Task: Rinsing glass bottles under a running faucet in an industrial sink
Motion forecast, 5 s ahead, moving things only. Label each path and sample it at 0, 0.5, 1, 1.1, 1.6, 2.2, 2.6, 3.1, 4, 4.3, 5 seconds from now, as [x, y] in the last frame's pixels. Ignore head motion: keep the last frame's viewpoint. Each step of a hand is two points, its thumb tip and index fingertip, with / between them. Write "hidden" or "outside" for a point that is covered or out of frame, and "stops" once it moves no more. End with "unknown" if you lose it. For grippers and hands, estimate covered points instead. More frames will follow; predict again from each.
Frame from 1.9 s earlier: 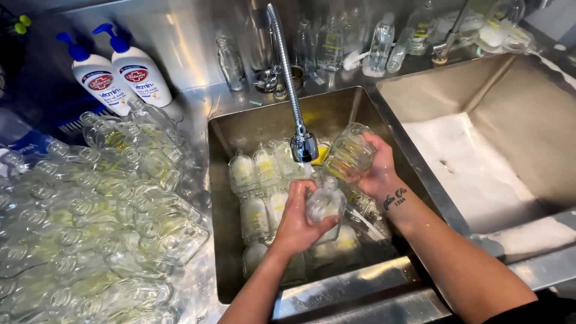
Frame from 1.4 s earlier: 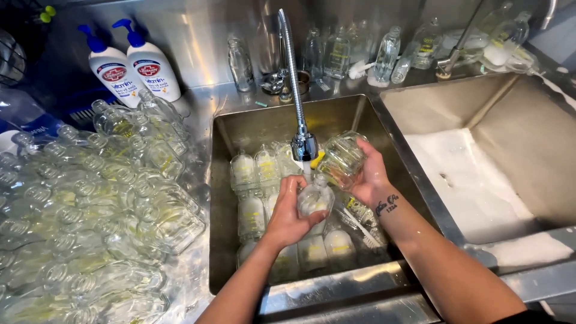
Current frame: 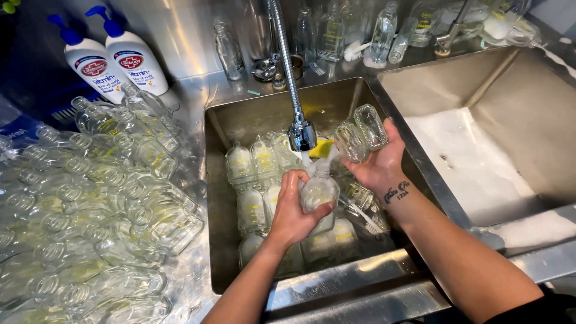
pair of clear glass bottles: [319, 198] [317, 195] [323, 198] [323, 198] [322, 197] [322, 196] [321, 196] [321, 196] [318, 195] [307, 190] [310, 192]
pair of clear glass bottles: [360, 135] [355, 139] [353, 141] stops
left hand: [332, 206]/[307, 180] [330, 204]/[305, 180] [337, 207]/[310, 183] [337, 206]/[310, 182] [336, 204]/[309, 182] [336, 203]/[309, 181] [336, 203]/[309, 181] [336, 203]/[309, 181] [333, 200]/[305, 181] [321, 195]/[294, 177] [325, 197]/[297, 179]
right hand: [384, 118]/[356, 125] [380, 120]/[353, 129] [373, 117]/[351, 126] [373, 117]/[350, 126] [370, 118]/[349, 127] [368, 118]/[346, 127] stops

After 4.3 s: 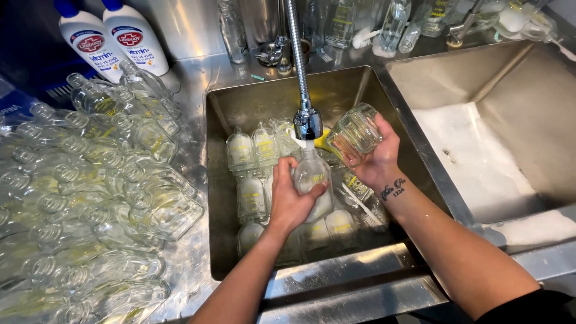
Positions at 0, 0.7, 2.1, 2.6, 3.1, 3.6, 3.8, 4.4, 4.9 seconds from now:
pair of clear glass bottles: [354, 135] [357, 134] [369, 128] stops
left hand: [326, 185]/[299, 167] [329, 188]/[302, 168] [331, 194]/[305, 177] stops
right hand: [375, 108]/[350, 118] [378, 108]/[352, 116] [393, 102]/[368, 110] [392, 103]/[367, 113] [390, 103]/[365, 112] [389, 101]/[362, 110] stops

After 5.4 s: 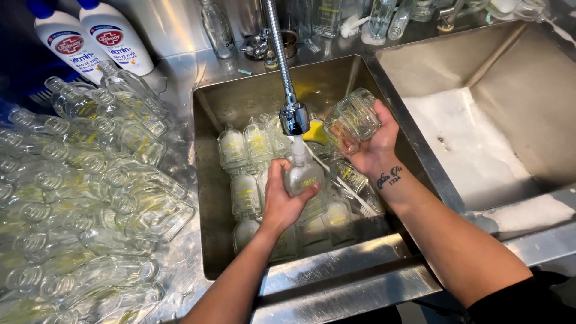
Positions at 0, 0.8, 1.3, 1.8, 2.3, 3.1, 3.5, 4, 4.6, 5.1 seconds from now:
pair of clear glass bottles: [303, 181] [298, 174] [302, 184] [301, 182] [300, 182] [302, 182] [299, 181] [314, 190] [241, 217] [242, 221]
pair of clear glass bottles: [352, 121] [351, 121] [351, 121] [350, 121] [350, 121] [350, 120] [357, 115] [374, 107] [308, 190] [313, 185]
left hand: [319, 187]/[292, 170] [312, 188]/[287, 169] [316, 190]/[292, 172] [315, 186]/[291, 168] [313, 185]/[289, 168] [314, 188]/[291, 169] [302, 177]/[281, 161] [332, 182]/[324, 163] [257, 238]/[275, 205] [249, 242]/[264, 213]
right hand: [374, 92]/[347, 104] [372, 94]/[347, 104] [373, 96]/[347, 106] [371, 97]/[346, 106] [371, 97]/[347, 107] [370, 97]/[349, 108] [377, 91]/[356, 103] [393, 88]/[383, 90] [297, 182]/[295, 156] [302, 187]/[298, 148]

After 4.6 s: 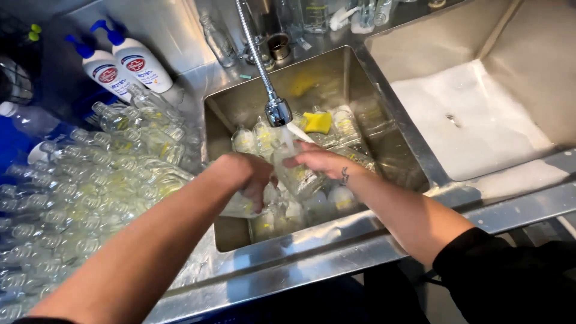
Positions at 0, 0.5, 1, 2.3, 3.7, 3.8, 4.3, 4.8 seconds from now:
pair of clear glass bottles: [241, 198] [241, 200] [238, 201] [230, 194] [236, 204] [236, 207] [238, 205] [231, 179]
pair of clear glass bottles: [300, 173] [306, 168] [311, 169] [302, 170] [307, 171] [306, 168] [309, 172] [310, 164]
left hand: [253, 213]/[272, 188] [245, 216]/[261, 194] [246, 214]/[258, 188] [237, 206]/[256, 180] [241, 219]/[258, 183] [243, 223]/[260, 187] [241, 229]/[258, 197] [228, 172]/[224, 141]
right hand: [286, 166]/[289, 144] [294, 170]/[291, 137] [305, 181]/[294, 143] [304, 176]/[290, 150] [306, 180]/[298, 155] [306, 176]/[301, 152] [304, 181]/[300, 152] [310, 173]/[305, 148]

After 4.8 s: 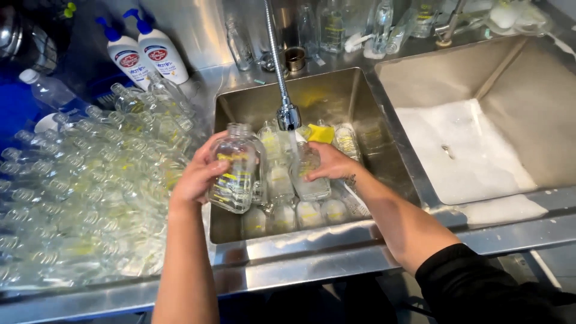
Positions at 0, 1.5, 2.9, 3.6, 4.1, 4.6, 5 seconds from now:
pair of clear glass bottles: [237, 171] [242, 158] [249, 162] [293, 177] stops
pair of clear glass bottles: [310, 171] [307, 170] [305, 175] [342, 117] stops
left hand: [235, 164]/[234, 135] [255, 147]/[230, 133] [263, 156]/[239, 136] [307, 188]/[298, 158] stops
right hand: [309, 179]/[307, 155] [311, 179]/[305, 154] [296, 149]/[296, 149] [366, 109]/[344, 116] [372, 103]/[348, 110] [371, 105]/[346, 118] [372, 103]/[350, 124]

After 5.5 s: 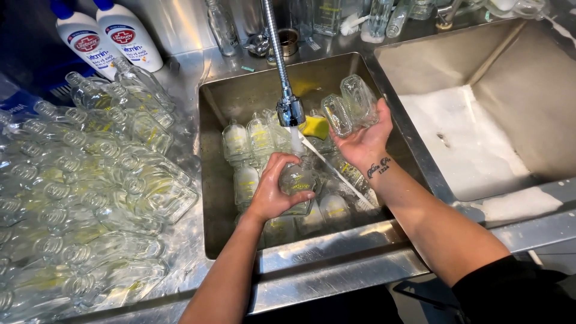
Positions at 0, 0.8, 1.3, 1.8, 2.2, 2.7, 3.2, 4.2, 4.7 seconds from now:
pair of clear glass bottles: [297, 184] [298, 183] [296, 185] [295, 184] [294, 183] [294, 180] [295, 178] [306, 188] [227, 184]
pair of clear glass bottles: [348, 106] [346, 107] [345, 109] [343, 109] [343, 110] [342, 110] [344, 110] [351, 108] [296, 164]
left hand: [312, 197]/[300, 164] [312, 196]/[299, 162] [310, 191]/[295, 161] [309, 189]/[294, 160] [309, 188]/[293, 159] [307, 186]/[291, 159] [309, 187]/[291, 159] [317, 207]/[326, 176] [246, 222]/[265, 195]
right hand: [386, 90]/[356, 118] [380, 88]/[352, 112] [378, 91]/[348, 108] [373, 85]/[348, 112] [373, 87]/[348, 112] [372, 92]/[344, 106] [374, 92]/[345, 106] [375, 84]/[366, 90] [298, 140]/[303, 135]

